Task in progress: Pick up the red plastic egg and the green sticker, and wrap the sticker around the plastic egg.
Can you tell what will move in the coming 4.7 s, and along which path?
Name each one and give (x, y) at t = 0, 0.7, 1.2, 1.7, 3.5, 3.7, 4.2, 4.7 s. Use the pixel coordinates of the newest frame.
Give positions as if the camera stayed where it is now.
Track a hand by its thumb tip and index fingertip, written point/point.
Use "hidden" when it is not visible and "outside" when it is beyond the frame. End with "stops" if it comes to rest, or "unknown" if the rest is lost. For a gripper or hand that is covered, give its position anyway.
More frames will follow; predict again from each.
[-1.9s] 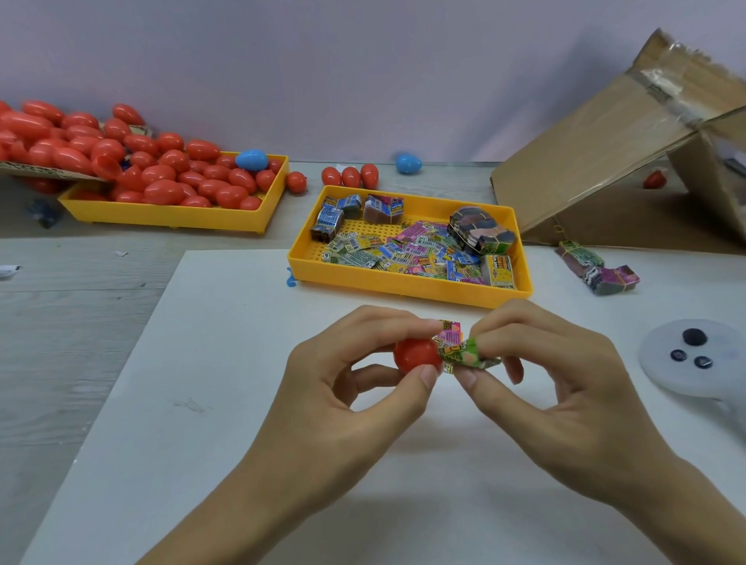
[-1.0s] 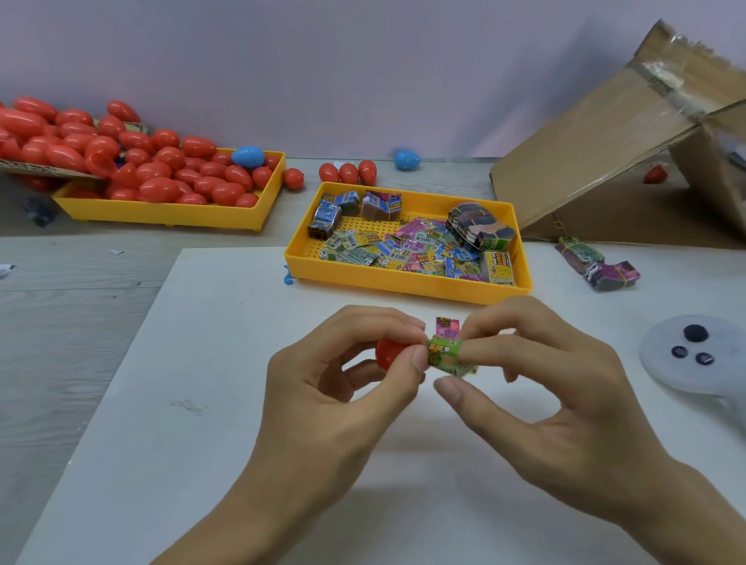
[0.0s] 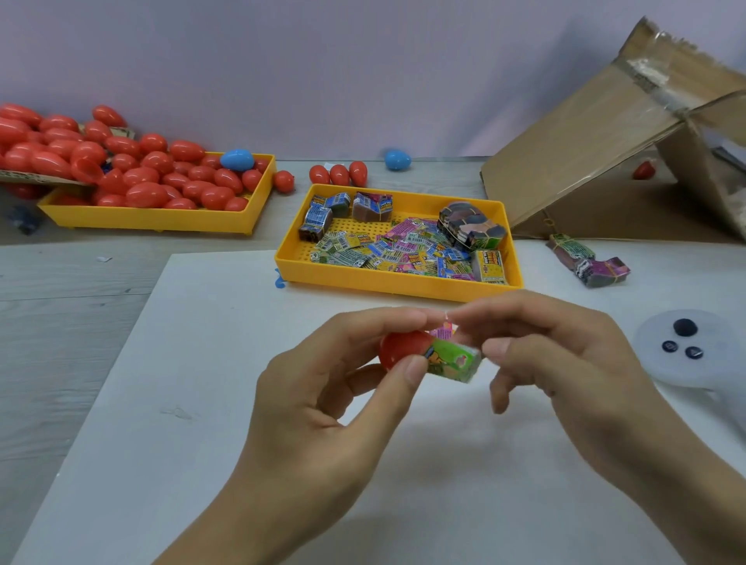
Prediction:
red plastic egg: (406, 350) (401, 343) (393, 342) (413, 363) (417, 355) (425, 346) (427, 352) (431, 347)
green printed sticker sleeve: (452, 360) (447, 359) (433, 349) (451, 371) (446, 373) (453, 358) (460, 362) (458, 365)
left hand: (416, 358)/(424, 310) (411, 353)/(410, 298) (410, 339)/(398, 296) (426, 376)/(437, 306) (412, 356)/(450, 313) (429, 369)/(440, 312) (425, 373)/(431, 321) (430, 371)/(424, 293)
right hand: (487, 350)/(452, 324) (478, 341)/(447, 338) (466, 359)/(448, 345) (464, 362)/(438, 354) (445, 363)/(423, 341) (467, 363)/(449, 322) (450, 367)/(437, 327) (460, 356)/(436, 327)

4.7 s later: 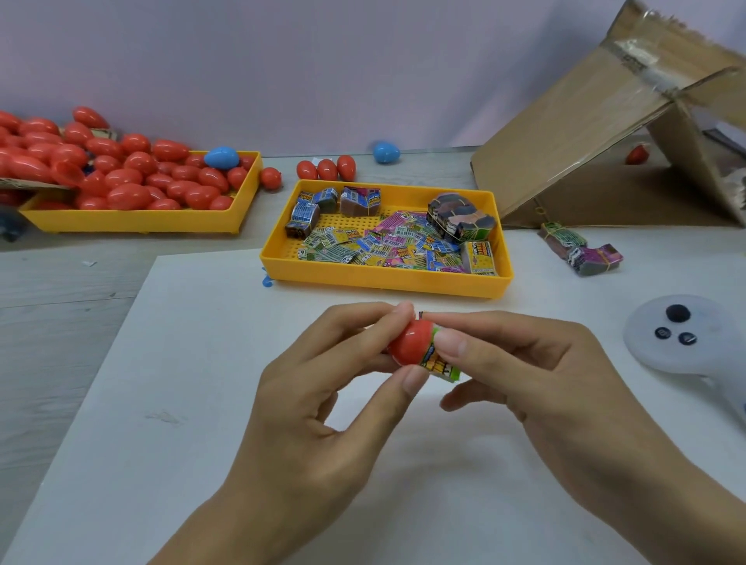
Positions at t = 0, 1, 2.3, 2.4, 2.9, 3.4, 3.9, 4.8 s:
red plastic egg: (414, 343) (407, 359) (410, 343) (415, 343) (414, 344) (409, 356) (413, 354) (387, 351)
green printed sticker sleeve: (442, 360) (438, 371) (438, 364) (436, 365) (434, 369) (440, 376) (437, 380) (419, 339)
left hand: (413, 367)/(405, 288) (424, 378)/(422, 298) (420, 377)/(419, 298) (425, 381)/(417, 291) (423, 379)/(415, 282) (426, 382)/(427, 318) (414, 371)/(422, 318) (419, 378)/(390, 320)
right hand: (443, 350)/(419, 321) (432, 356)/(397, 364) (441, 344)/(405, 339) (448, 345)/(410, 338) (427, 336)/(389, 353) (442, 353)/(416, 378) (431, 349)/(439, 386) (457, 357)/(430, 357)

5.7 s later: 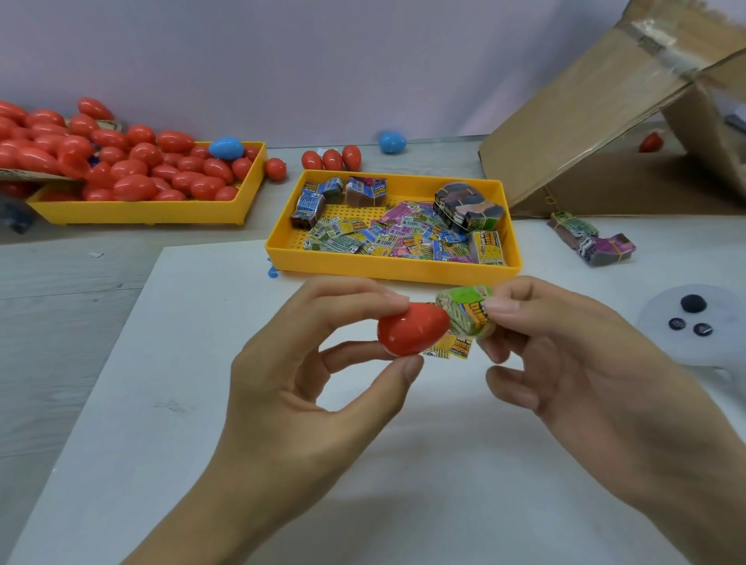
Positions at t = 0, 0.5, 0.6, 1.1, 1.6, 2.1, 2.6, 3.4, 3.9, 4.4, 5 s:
red plastic egg: (413, 328) (393, 325) (400, 328) (379, 319) (389, 335) (387, 336) (386, 330) (402, 344) (406, 347) (403, 347) (395, 348)
green printed sticker sleeve: (466, 311) (459, 323) (455, 329) (434, 331) (430, 336) (429, 335) (436, 341) (445, 341) (446, 347) (442, 346) (434, 335)
left hand: (413, 358)/(406, 295) (394, 341)/(403, 303) (389, 334)/(425, 306) (435, 359)/(431, 321) (442, 381)/(441, 364) (425, 374)/(423, 368) (425, 369)/(424, 359) (425, 369)/(420, 314) (422, 375)/(426, 310) (447, 377)/(434, 320) (426, 370)/(421, 325)
right hand: (492, 326)/(504, 339) (486, 317)/(494, 329) (475, 324)/(481, 327) (433, 352)/(462, 331) (451, 343)/(461, 244) (431, 353)/(461, 241) (450, 359)/(462, 255) (452, 342)/(479, 255) (451, 337)/(478, 258) (442, 347)/(467, 299) (449, 345)/(483, 314)

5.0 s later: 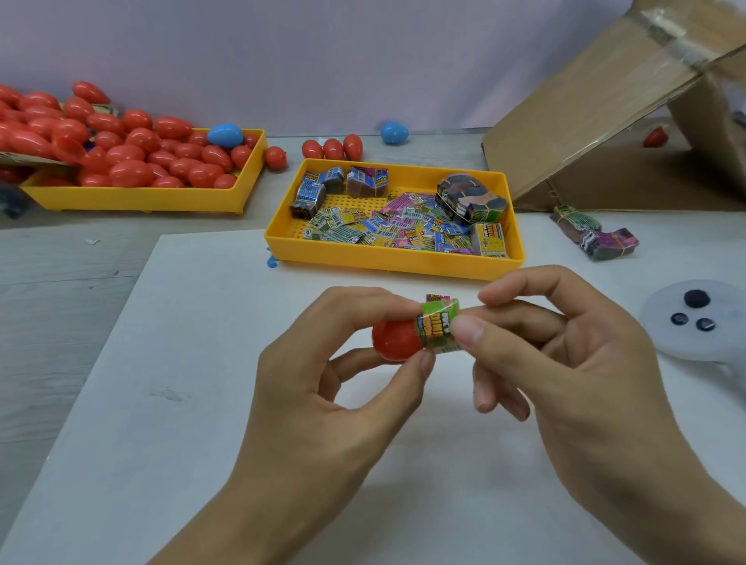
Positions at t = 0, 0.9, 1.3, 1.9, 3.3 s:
red plastic egg: (397, 338) (406, 339) (395, 338) (405, 336) (388, 308)
green printed sticker sleeve: (437, 325) (445, 322) (437, 326) (451, 334) (431, 318)
left hand: (428, 361)/(424, 315) (428, 361)/(427, 301) (417, 339)/(424, 318) (427, 356)/(425, 307) (399, 327)/(385, 290)
right hand: (453, 336)/(489, 304) (470, 316)/(497, 291) (457, 325)/(481, 299) (452, 342)/(450, 314) (486, 337)/(453, 299)

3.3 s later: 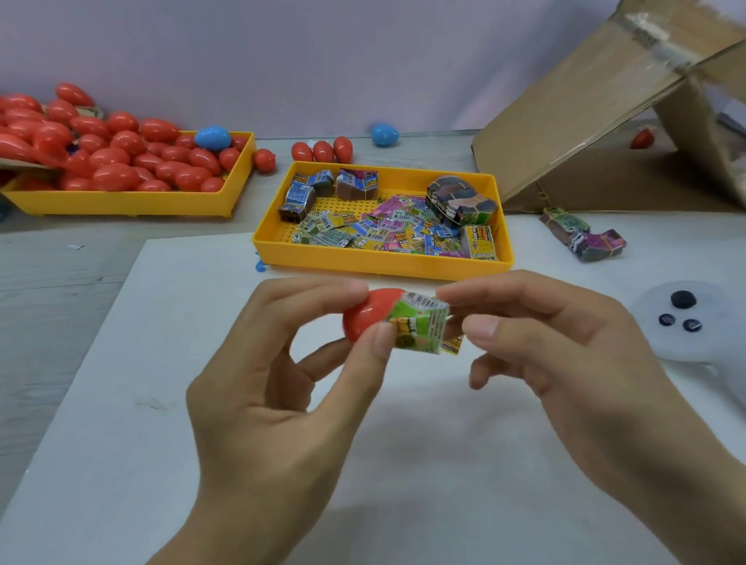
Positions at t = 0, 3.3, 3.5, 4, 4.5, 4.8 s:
red plastic egg: (373, 315) (393, 353) (395, 355) (398, 358) (394, 359) (402, 353)
green printed sticker sleeve: (417, 324) (449, 358) (448, 357) (441, 369) (446, 360) (460, 350)
left hand: (385, 334)/(370, 296) (419, 366)/(400, 330) (418, 368)/(403, 332) (421, 371)/(413, 336) (425, 375)/(410, 327) (424, 380)/(402, 332)
right hand: (473, 343)/(439, 304) (441, 366)/(433, 362) (436, 361)/(434, 359) (443, 367)/(419, 365) (446, 352)/(452, 376) (447, 351)/(431, 344)

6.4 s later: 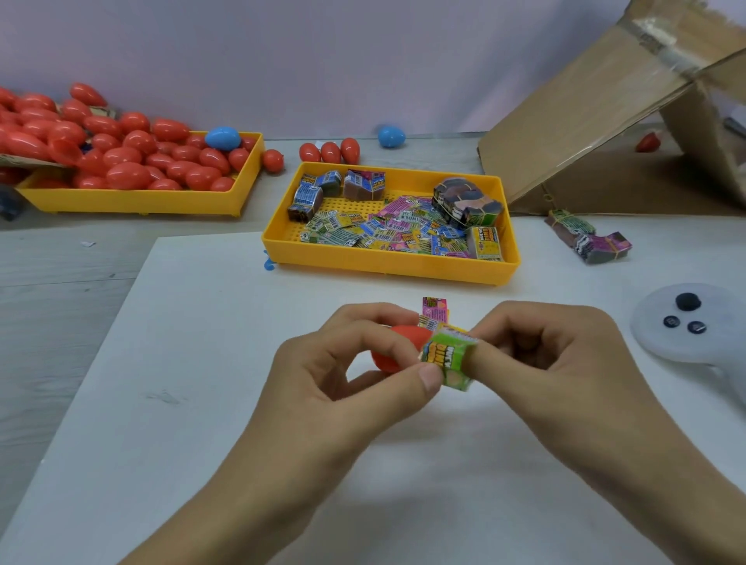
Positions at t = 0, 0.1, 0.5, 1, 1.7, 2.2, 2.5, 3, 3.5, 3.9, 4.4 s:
red plastic egg: (402, 346) (402, 345) (398, 335) (383, 314) (358, 284) (378, 306) (391, 302) (409, 336) (408, 340) (402, 341) (395, 334)
green printed sticker sleeve: (448, 356) (440, 355) (433, 357) (434, 343) (438, 352) (438, 339) (461, 327) (454, 331) (450, 335) (443, 336) (438, 333)
left hand: (440, 390)/(428, 393) (437, 392)/(421, 390) (412, 380)/(422, 379) (419, 352)/(430, 360) (459, 373)/(431, 291) (430, 361)/(435, 335) (426, 355)/(451, 325) (433, 362)/(431, 302) (430, 359)/(434, 289) (420, 348)/(435, 294) (409, 346)/(423, 291)
right hand: (453, 359)/(452, 368) (439, 362)/(432, 348) (445, 348)/(444, 330) (466, 354)/(451, 350) (454, 381)/(444, 386) (458, 369)/(455, 358) (478, 329)/(473, 332) (463, 338)/(467, 337) (463, 338)/(461, 337) (455, 341)/(454, 344) (469, 327)/(464, 323)

